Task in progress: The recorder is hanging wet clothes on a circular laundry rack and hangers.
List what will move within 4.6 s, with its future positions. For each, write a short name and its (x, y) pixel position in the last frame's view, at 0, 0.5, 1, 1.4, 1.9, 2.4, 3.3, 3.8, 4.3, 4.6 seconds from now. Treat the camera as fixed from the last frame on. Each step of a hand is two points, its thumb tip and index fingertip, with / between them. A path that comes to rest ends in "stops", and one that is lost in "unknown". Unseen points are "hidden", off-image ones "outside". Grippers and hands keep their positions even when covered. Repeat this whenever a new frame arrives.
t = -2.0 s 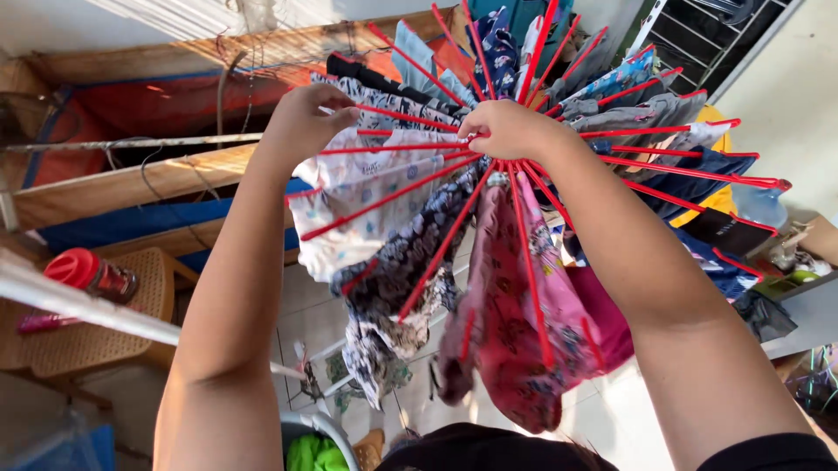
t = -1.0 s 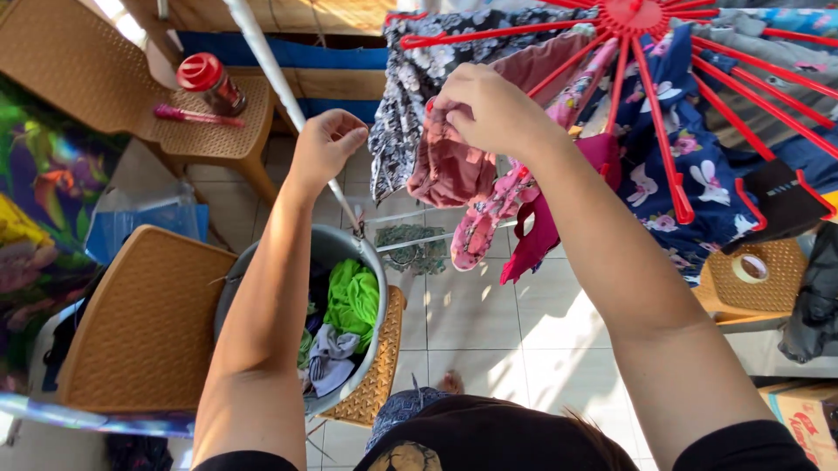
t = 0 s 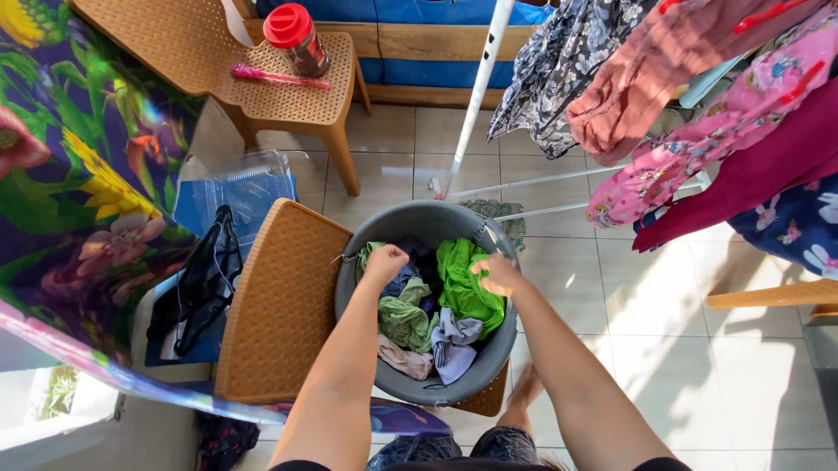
bright green T-shirt: (467, 284) (454, 271) (468, 268) (489, 239) (528, 225) (503, 240) (473, 279) (500, 245) (648, 209) outside
left hand: (407, 257)/(403, 258) (423, 276)/(418, 270) (460, 252)/(467, 227) (412, 202)/(397, 191) (391, 152)/(404, 154) (551, 82)/(591, 62) (530, 200)/(514, 145) (568, 101)/(578, 93) outside/(761, 16) outside
right hand: (481, 284)/(474, 271) (466, 286)/(473, 277) (521, 227)/(525, 212) (659, 178)/(710, 180) (760, 133)/(803, 146) (498, 272)/(491, 232) (535, 176)/(515, 142) (546, 153)/(557, 139) (741, 185)/(726, 161) outside

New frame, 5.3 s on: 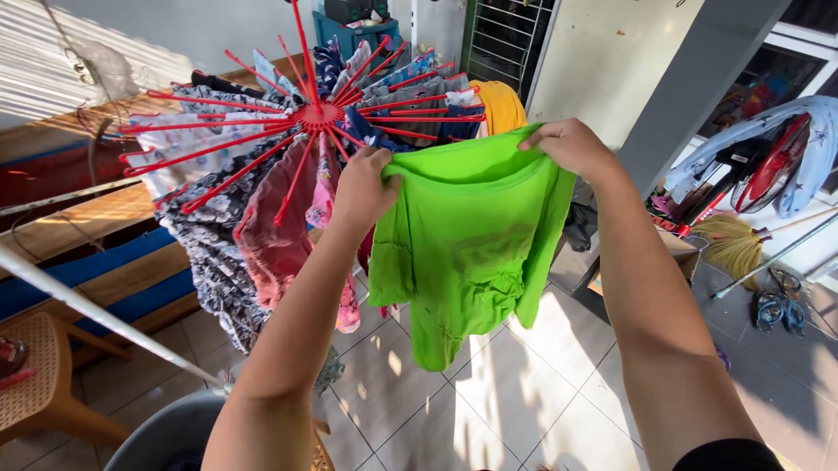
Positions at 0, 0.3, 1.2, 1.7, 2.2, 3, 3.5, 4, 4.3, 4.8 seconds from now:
bright green T-shirt: (469, 235) (466, 219) (428, 204) (434, 215) (432, 208) (434, 200) (435, 181) (427, 164) (423, 166) (423, 149)
left hand: (398, 180)/(390, 159) (400, 127)/(398, 135) (414, 104)/(421, 110) (415, 149)/(419, 144) (427, 182)/(427, 166) (397, 155)/(411, 145) (385, 145)/(381, 132) (367, 64)/(365, 63) (389, 72)/(381, 69) (381, 86)/(375, 81)
right hand: (543, 151)/(524, 148) (521, 185)/(522, 161) (452, 165)/(452, 153) (447, 172)/(444, 149) (444, 123)/(437, 118) (457, 162)/(446, 140) (464, 82)/(459, 67) (444, 88)/(432, 83) (411, 16)/(408, 8) outside

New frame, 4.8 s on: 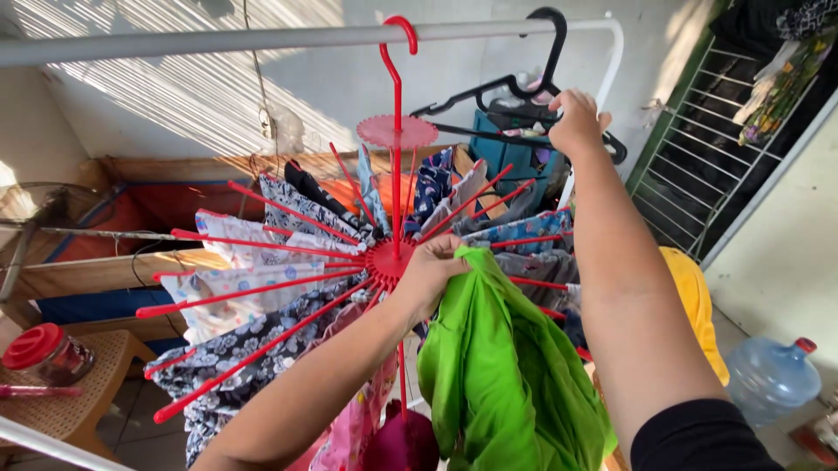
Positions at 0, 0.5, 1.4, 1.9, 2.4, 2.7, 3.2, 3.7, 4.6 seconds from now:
bright green T-shirt: (504, 366) (503, 373) (470, 425) (435, 462) outside outside outside outside outside
black plastic hanger: (517, 105) (512, 105) (577, 147) (665, 308) (804, 457) outside outside outside outside
left hand: (472, 262)/(466, 254) (471, 270)/(466, 265) (437, 271)/(439, 262) (412, 317)/(421, 297) (475, 451)/(484, 398) outside outside outside outside
right hand: (565, 127)/(554, 109) (567, 119)/(554, 112) (662, 187)/(639, 171) (819, 409)/(784, 391) outside outside outside outside outside

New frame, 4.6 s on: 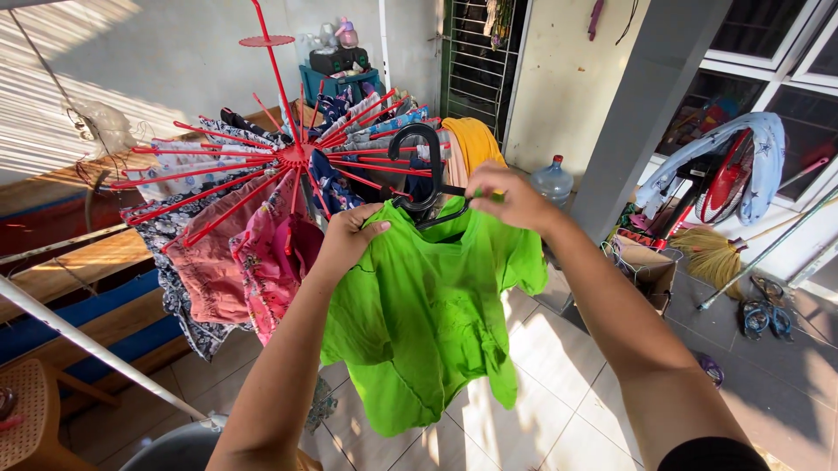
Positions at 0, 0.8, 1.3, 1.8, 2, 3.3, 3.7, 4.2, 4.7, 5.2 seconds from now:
bright green T-shirt: (432, 307) (459, 284) (467, 296) (481, 302) (472, 295) (480, 293) (490, 274) (498, 271) stops
black plastic hanger: (426, 203) (464, 199) (474, 205) (473, 198) (462, 202) (500, 186) (522, 174) (557, 158) (534, 149) (549, 180)
left hand: (387, 224)/(386, 205) (347, 226)/(350, 215) (368, 210)/(368, 206) (394, 212)/(387, 215) (403, 225)/(403, 233) (368, 233)/(356, 220) (368, 223)/(360, 226) (358, 239)/(385, 242) (402, 277)/(409, 289) (324, 211)/(314, 214)
right hand: (469, 212)/(472, 202) (531, 205)/(535, 201) (552, 210)/(560, 209) (549, 199)/(544, 194) (536, 202)/(533, 193) (567, 202)/(563, 197) (599, 187)/(596, 182) (624, 174)/(619, 161) (604, 171)/(599, 162) (613, 197)/(611, 192)

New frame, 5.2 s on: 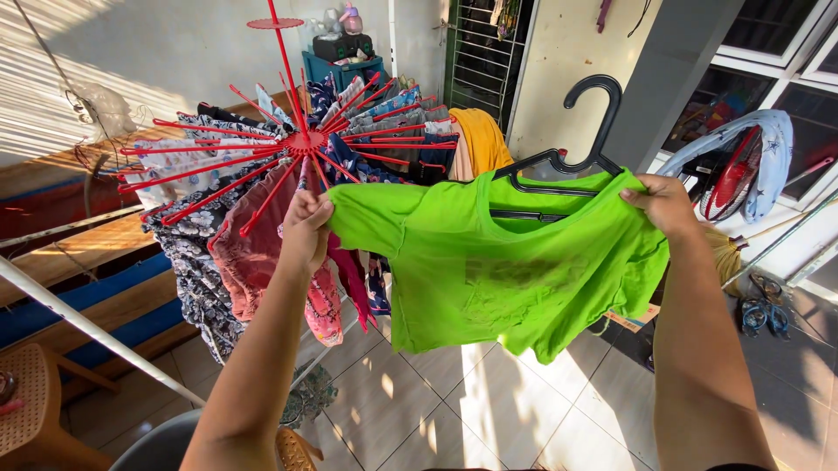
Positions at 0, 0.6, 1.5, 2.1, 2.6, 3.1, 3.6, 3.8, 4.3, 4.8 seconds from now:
bright green T-shirt: (511, 268) (504, 276) (469, 281) (464, 279) (432, 277) (400, 274) (387, 281) (377, 306) (318, 356) (279, 353)
black plastic hanger: (557, 174) (535, 172) (523, 174) (451, 182) (440, 180) (383, 170) (375, 190) (366, 220) (312, 267) (164, 247)
left hand: (330, 202)/(320, 205) (351, 208)/(343, 208) (336, 191)/(336, 196) (409, 204)/(395, 194) (398, 183)/(384, 171) (324, 176)/(320, 157) (302, 195)/(303, 168) (294, 226)/(294, 200) (239, 268)/(239, 247) (116, 248)/(76, 228)
right hand: (622, 192)/(619, 187) (595, 190)/(590, 180) (582, 192)/(579, 187) (523, 179)/(520, 175) (501, 187)/(499, 179) (541, 205)/(542, 202) (544, 221)/(550, 227) (524, 244)/(525, 242) (390, 288)/(374, 254) (256, 263)/(256, 257)

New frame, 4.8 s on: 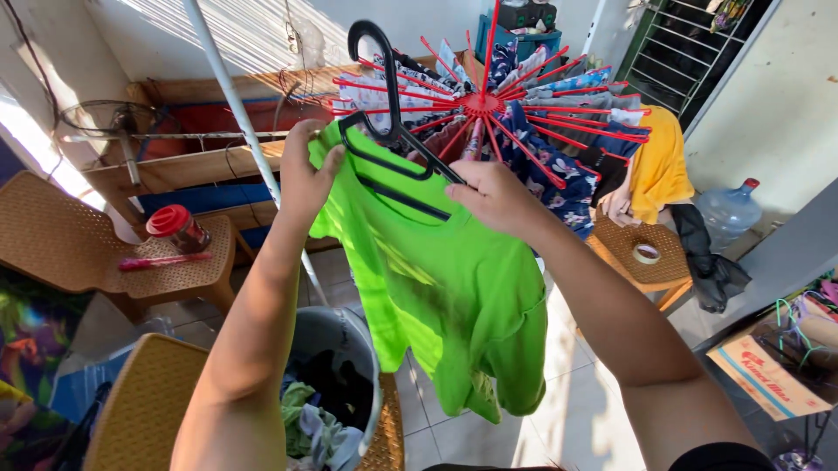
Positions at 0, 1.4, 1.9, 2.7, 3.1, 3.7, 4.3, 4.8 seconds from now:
bright green T-shirt: (439, 275) (323, 167) (309, 122) (312, 150) (348, 163) (344, 148) (320, 134) (348, 156)
black plastic hanger: (397, 154) (295, 61) (292, 2) (293, 31) (293, 31) (293, 31) (293, 31) outside
left hand: (344, 152)/(327, 128) (344, 207)/(344, 201) (362, 221)/(340, 193) (368, 228)/(354, 212) (378, 246)/(371, 237) (373, 263)/(364, 246) (331, 154)/(311, 136) outside
right hand: (450, 191)/(448, 186) (328, 86)/(336, 88) (321, 9)/outside (368, 209)/(366, 180) (438, 174)/(458, 166) (459, 185)/(463, 186) (448, 161)/(445, 157) (479, 83)/(479, 80)

